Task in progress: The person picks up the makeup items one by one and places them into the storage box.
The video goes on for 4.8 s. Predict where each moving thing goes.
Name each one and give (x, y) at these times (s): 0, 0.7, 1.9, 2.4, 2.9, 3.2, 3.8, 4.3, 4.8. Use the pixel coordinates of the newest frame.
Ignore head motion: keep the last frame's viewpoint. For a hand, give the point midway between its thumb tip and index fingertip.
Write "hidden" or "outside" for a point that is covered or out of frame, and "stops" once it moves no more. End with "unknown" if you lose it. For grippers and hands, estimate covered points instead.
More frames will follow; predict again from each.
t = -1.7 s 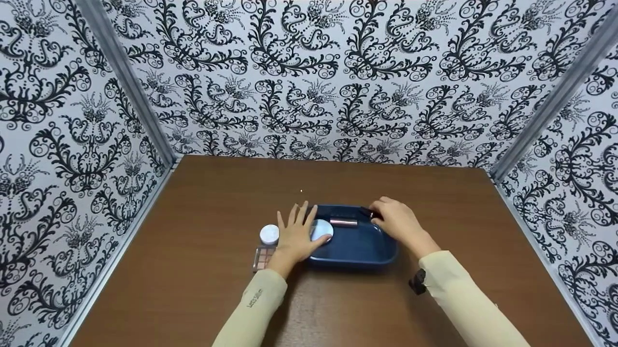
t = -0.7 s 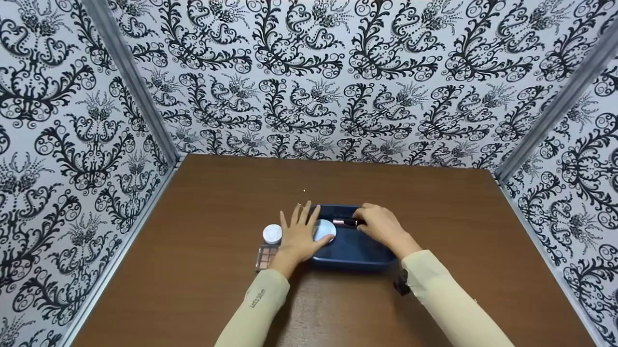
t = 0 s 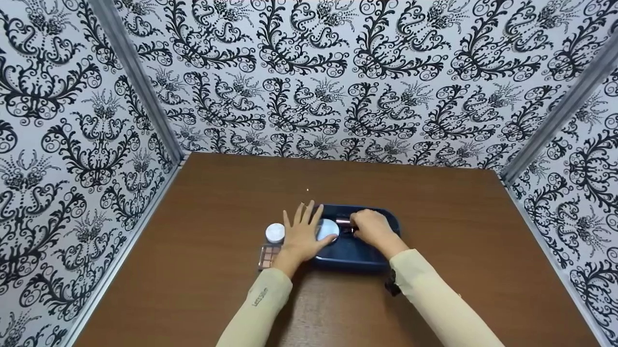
right hand: (355, 233) (356, 232) (379, 227) (377, 229) stops

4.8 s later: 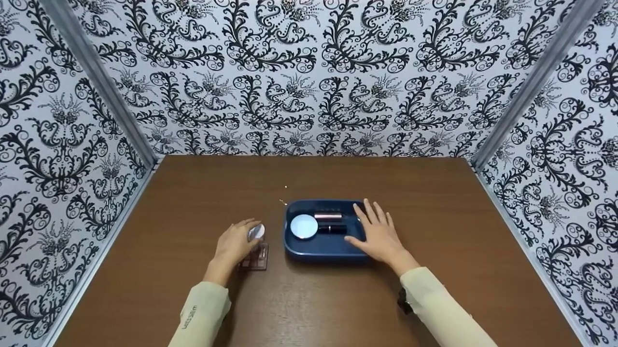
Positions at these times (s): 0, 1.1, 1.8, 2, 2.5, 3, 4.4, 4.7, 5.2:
small white-lidded jar: (255, 231) (255, 226) (266, 213) (276, 211) (306, 218) (328, 227) (355, 229) (356, 227) (356, 223)
left hand: (263, 233) (259, 227) (269, 215) (280, 214) (312, 219) (332, 230) (356, 233) (355, 229) (326, 231)

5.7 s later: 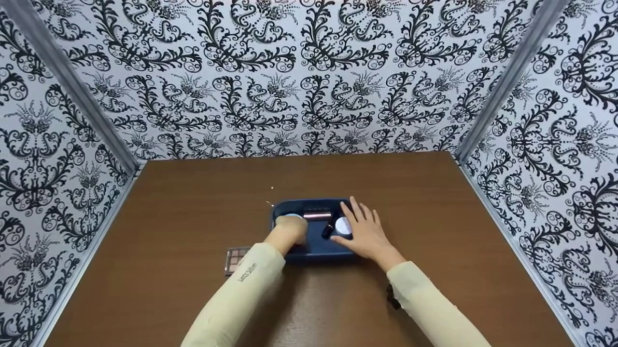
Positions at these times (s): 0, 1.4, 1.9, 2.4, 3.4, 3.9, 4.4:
left hand: (305, 240) (344, 239) (319, 224) (263, 220) (243, 259) stops

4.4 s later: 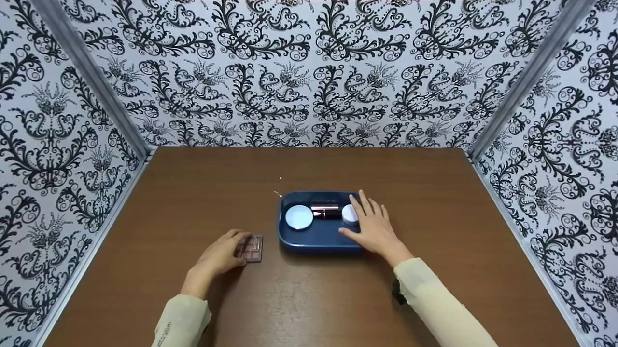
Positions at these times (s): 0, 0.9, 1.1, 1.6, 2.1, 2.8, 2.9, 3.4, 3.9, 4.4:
square eyeshadow palette: (250, 249) (248, 232) (251, 226) (272, 219) (297, 223) (315, 228) (317, 230) (321, 233) (327, 232) hidden
left hand: (250, 250) (245, 232) (249, 228) (270, 222) (297, 224) (315, 233) (316, 234) (322, 236) (326, 234) unknown

